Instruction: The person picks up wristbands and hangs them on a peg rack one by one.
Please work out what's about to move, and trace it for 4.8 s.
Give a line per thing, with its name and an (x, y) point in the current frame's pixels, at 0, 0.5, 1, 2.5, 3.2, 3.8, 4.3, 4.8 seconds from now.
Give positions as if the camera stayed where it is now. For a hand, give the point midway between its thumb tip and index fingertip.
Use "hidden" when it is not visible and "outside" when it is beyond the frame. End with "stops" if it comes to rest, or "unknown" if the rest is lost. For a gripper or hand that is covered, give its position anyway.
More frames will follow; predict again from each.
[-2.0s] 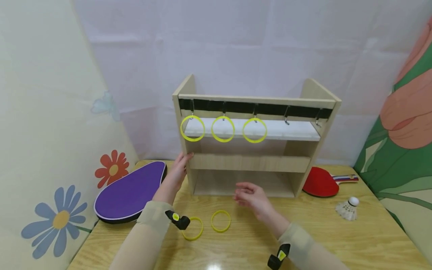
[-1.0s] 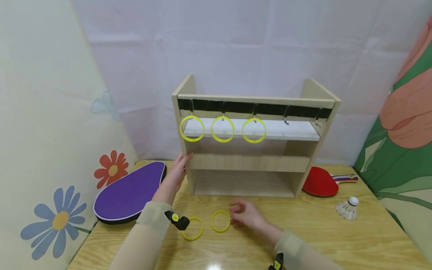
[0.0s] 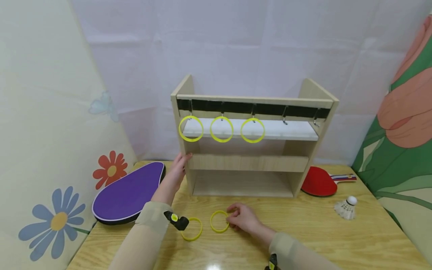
yellow silicone wristband: (219, 221) (219, 222) (221, 224) (243, 190) (259, 174) (271, 158) (285, 135) (288, 129)
right hand: (213, 215) (213, 215) (214, 215) (237, 185) (253, 171) (266, 156) (279, 137) (282, 133)

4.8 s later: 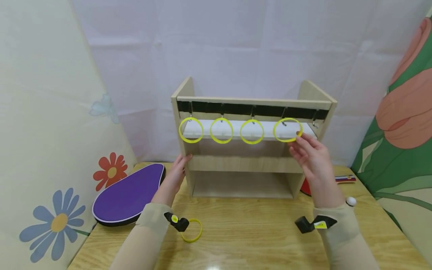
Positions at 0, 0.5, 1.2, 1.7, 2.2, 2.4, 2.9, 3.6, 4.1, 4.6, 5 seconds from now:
right hand: (281, 134) (276, 140) (271, 140) (261, 153) (238, 171) (228, 179) (209, 194) (197, 209) (192, 216) (189, 220) (188, 221)

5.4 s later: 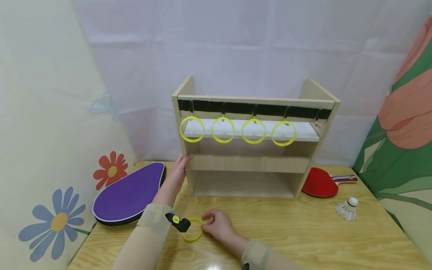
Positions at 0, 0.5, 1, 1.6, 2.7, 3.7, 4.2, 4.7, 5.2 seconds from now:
yellow silicone wristband: (192, 229) (193, 230) (202, 230) (218, 209) (250, 182) (307, 147) (324, 132) (317, 134) (315, 135)
right hand: (189, 221) (190, 222) (196, 219) (213, 203) (245, 179) (299, 153) (314, 139) (308, 141) (306, 141)

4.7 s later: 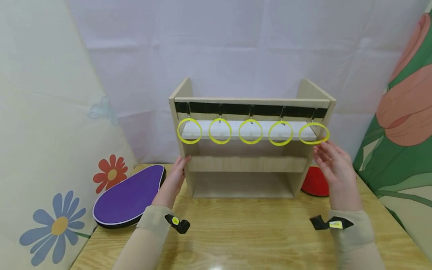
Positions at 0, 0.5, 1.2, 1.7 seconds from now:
right hand: (305, 141) (303, 140) (303, 144) (296, 154)

